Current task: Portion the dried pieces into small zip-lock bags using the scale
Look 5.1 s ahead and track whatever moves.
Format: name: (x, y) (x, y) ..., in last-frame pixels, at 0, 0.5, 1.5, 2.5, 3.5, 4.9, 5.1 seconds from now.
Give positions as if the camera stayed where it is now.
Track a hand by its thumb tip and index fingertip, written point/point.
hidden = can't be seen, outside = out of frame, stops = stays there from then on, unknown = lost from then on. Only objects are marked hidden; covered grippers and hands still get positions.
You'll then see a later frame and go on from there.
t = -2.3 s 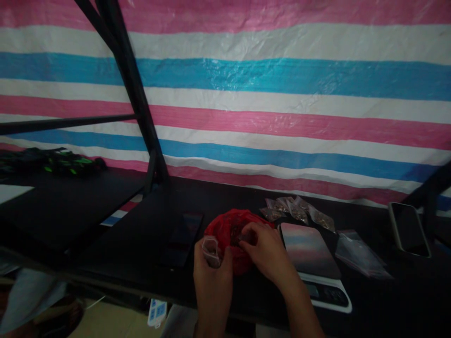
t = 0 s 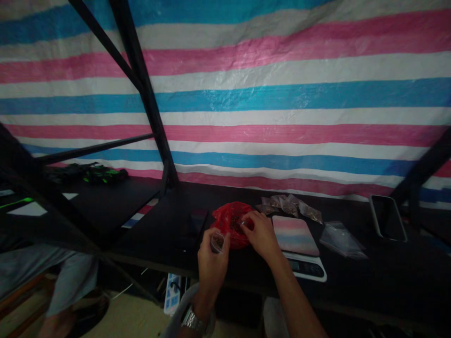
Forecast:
small clear zip-lock bag: (217, 243) (226, 242) (220, 236) (222, 234) (224, 231) (225, 236) (228, 235)
small clear plastic scoop cup: (245, 223) (238, 219) (235, 221) (236, 223) (228, 220) (240, 223) (240, 216)
left hand: (228, 232)/(221, 235) (234, 235)/(231, 238) (229, 227)/(226, 227) (227, 230)/(224, 230) (232, 230)/(226, 223) (231, 237)/(226, 227) (235, 234)/(228, 224)
right hand: (244, 225)/(240, 222) (237, 222)/(233, 219) (237, 220)/(236, 219) (233, 223)/(232, 223) (232, 227)/(230, 219) (242, 221)/(242, 220) (243, 215)/(242, 214)

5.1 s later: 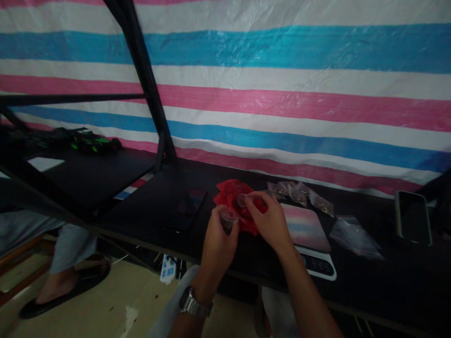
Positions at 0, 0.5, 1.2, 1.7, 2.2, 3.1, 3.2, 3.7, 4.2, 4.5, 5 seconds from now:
small clear zip-lock bag: (228, 220) (228, 218) (228, 214) (226, 216) (229, 215) (276, 207) (294, 212) (304, 223) stops
small clear plastic scoop cup: (242, 200) (233, 203) (244, 208) (234, 209) (240, 211) (249, 205) stops
left hand: (235, 219)/(228, 208) (236, 217)/(228, 204) (234, 216)/(230, 200) (230, 218)/(228, 202) (228, 217)/(232, 205) (247, 223)/(239, 200) (243, 222)/(238, 201) (246, 220)/(245, 207) stops
right hand: (246, 199)/(246, 198) (237, 211)/(235, 201) (249, 202)/(245, 201) (236, 210)/(231, 206) (239, 208)/(234, 207) (285, 197)/(284, 191) (304, 200)/(300, 194) (328, 209)/(318, 206) (338, 211)/(326, 209) (335, 211)/(323, 209) (318, 212)/(314, 211)

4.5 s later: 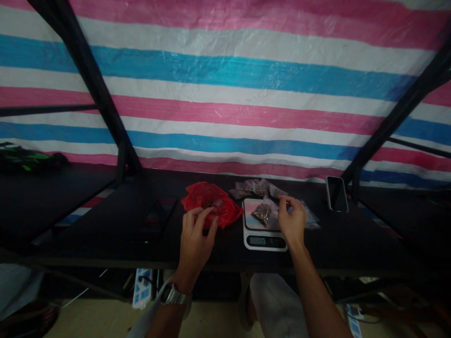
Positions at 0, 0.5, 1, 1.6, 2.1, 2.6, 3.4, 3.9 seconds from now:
small clear zip-lock bag: (264, 213) (264, 213) (260, 211) (214, 211) (213, 210) (212, 210) (212, 209) (209, 206)
left hand: (214, 217)/(214, 208) (212, 217)/(212, 208) (214, 217)/(214, 209) (208, 209)/(208, 209) (214, 211)/(213, 211) (216, 212)/(212, 210) (212, 213)/(210, 206) (203, 213)/(202, 204)
right hand: (282, 199)/(277, 199) (273, 202)/(271, 202) (267, 199)/(264, 200) (219, 197)/(215, 197) (216, 197)/(209, 200) (214, 199)/(208, 200) (219, 200)/(216, 197) (219, 198)/(222, 198)

